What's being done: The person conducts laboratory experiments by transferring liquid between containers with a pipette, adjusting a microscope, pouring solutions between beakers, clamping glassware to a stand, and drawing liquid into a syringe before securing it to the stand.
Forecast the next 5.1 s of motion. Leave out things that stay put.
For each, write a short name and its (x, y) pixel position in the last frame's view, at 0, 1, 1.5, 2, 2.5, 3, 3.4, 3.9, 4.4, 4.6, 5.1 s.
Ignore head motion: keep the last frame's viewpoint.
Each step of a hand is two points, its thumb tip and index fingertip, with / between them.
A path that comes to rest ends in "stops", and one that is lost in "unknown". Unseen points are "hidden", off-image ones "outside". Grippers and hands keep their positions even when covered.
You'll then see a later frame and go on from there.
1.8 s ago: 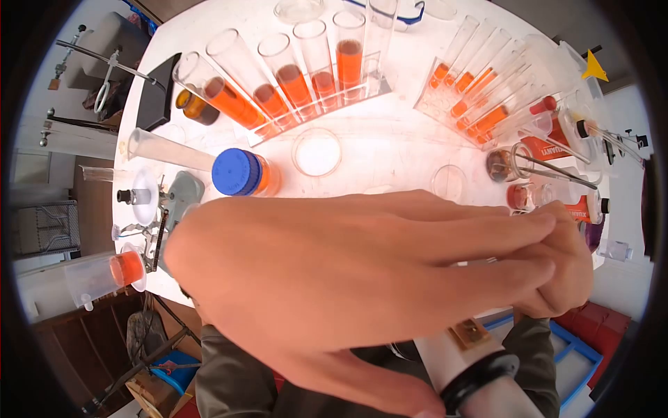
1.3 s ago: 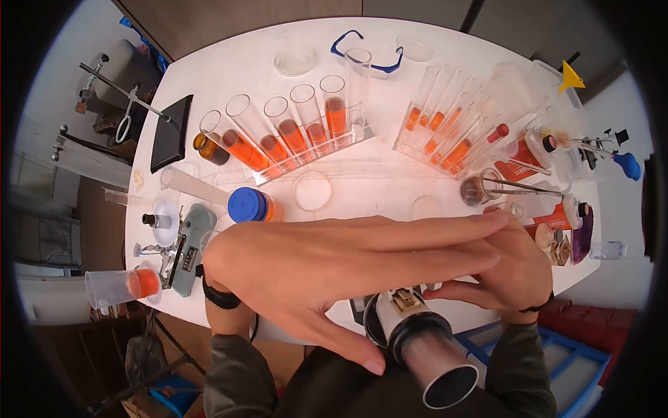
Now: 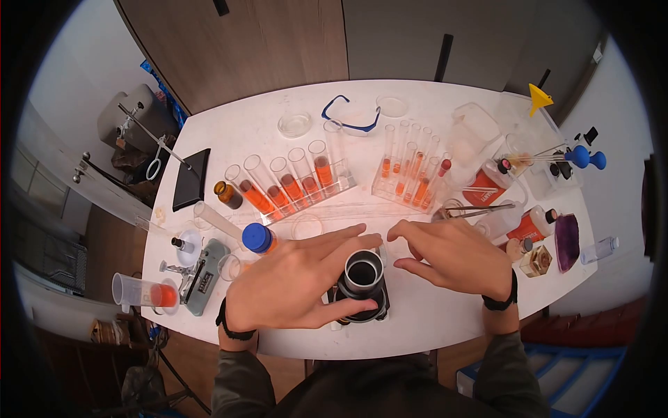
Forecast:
black and silver microscope: (361, 286) (351, 229) stops
glass slide with orange specimen: hidden hidden hidden hidden hidden hidden hidden hidden (396, 244) (416, 251) (406, 242)
left hand: (365, 307)/(372, 242) (361, 237)/(356, 191) (362, 239)/(348, 194) (321, 242)/(319, 182) (328, 255)/(320, 233) (321, 253)/(322, 232) (303, 238)/(318, 228) (310, 234)/(316, 230) stops
right hand: (400, 266)/(396, 237) (377, 253)/(377, 217) (382, 246)/(372, 220) (403, 231)/(378, 207) (381, 239)/(375, 216) (377, 248)/(372, 228) (378, 248)/(375, 232) (390, 259)/(388, 238) (419, 253)/(420, 235) (437, 261)/(441, 245) (422, 250)/(427, 239)

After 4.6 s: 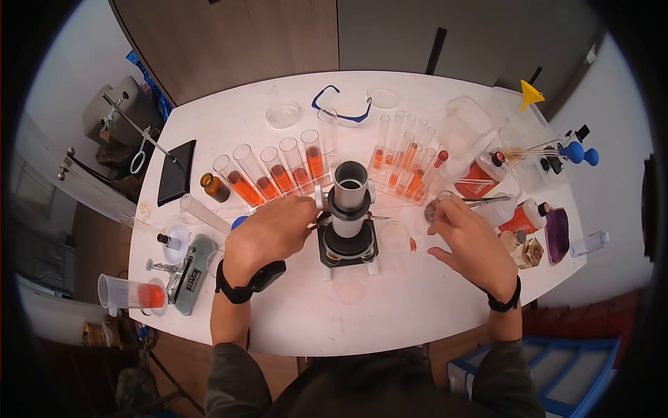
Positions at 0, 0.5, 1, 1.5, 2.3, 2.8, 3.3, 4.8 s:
glass dropper with red bulb: (435, 168) (435, 168) (435, 168) (435, 168) (435, 168) (435, 168) (435, 168) (470, 142)
glass slide with orange specimen: (413, 243) (400, 234) (396, 235) stops
right hand: (433, 253)/(438, 237) (417, 243)/(422, 231) (405, 252)/(404, 220) (415, 243)/(416, 226) (415, 244)/(417, 231) (412, 241)/(418, 234) (416, 236)/(418, 223) (490, 135)/(489, 118)

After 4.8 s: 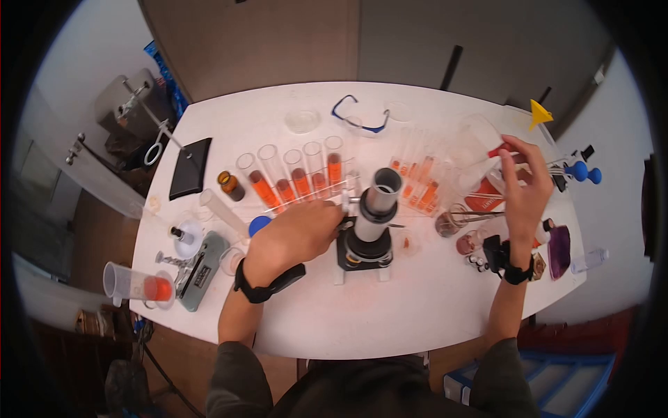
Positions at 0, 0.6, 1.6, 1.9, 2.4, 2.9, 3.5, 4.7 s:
glass dropper with red bulb: (484, 158) (490, 155) (474, 138) (473, 144) (457, 154) (446, 164) (454, 159) (470, 185)
right hand: (503, 153)/(503, 137) (515, 153)/(513, 137) (497, 127)/(501, 113) (494, 133)/(496, 119) (476, 138)/(479, 127) (458, 147)/(460, 140) (469, 142)/(471, 134) (490, 172)/(493, 159)

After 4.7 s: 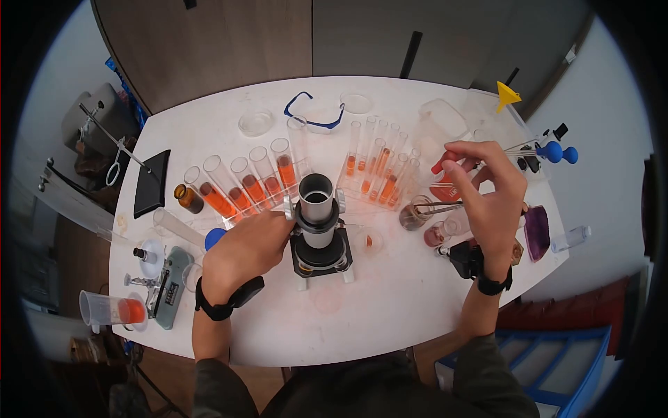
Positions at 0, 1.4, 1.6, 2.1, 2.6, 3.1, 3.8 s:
glass dropper with red bulb: (429, 177) (407, 225) (413, 221) stops
left hand: (277, 237)/(284, 231) (366, 332)/(386, 314) (375, 293)/(392, 272) (371, 270)/(395, 241) (374, 269)/(390, 250) stops
right hand: (448, 162)/(450, 147) (413, 222)/(419, 210) (419, 220)/(424, 207) (425, 218)/(430, 206) unknown

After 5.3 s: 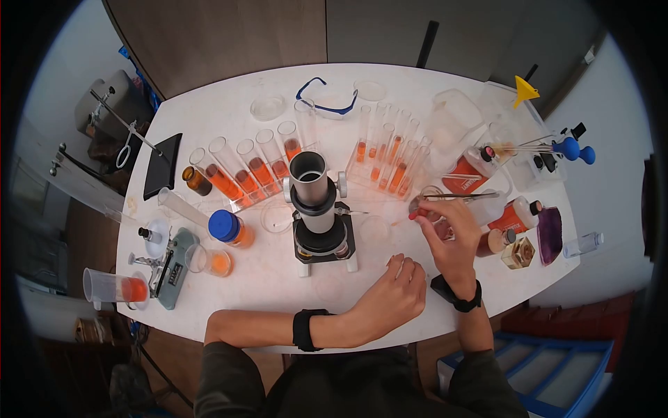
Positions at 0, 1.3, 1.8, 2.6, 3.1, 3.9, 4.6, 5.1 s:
glass dropper with red bulb: (405, 218) (389, 232) (392, 228) (394, 223) (395, 220) (389, 232) stops
glass slide with orange specimen: (388, 263) (383, 272) stops
left hand: (402, 291)/(405, 276) (397, 299)/(396, 292) (397, 299)/(396, 293) stops
right hand: (420, 217)/(424, 205) (404, 229)/(406, 219) (408, 227)/(410, 216) (410, 222)/(412, 213) (411, 220)/(414, 211) (407, 227)/(409, 218) stops

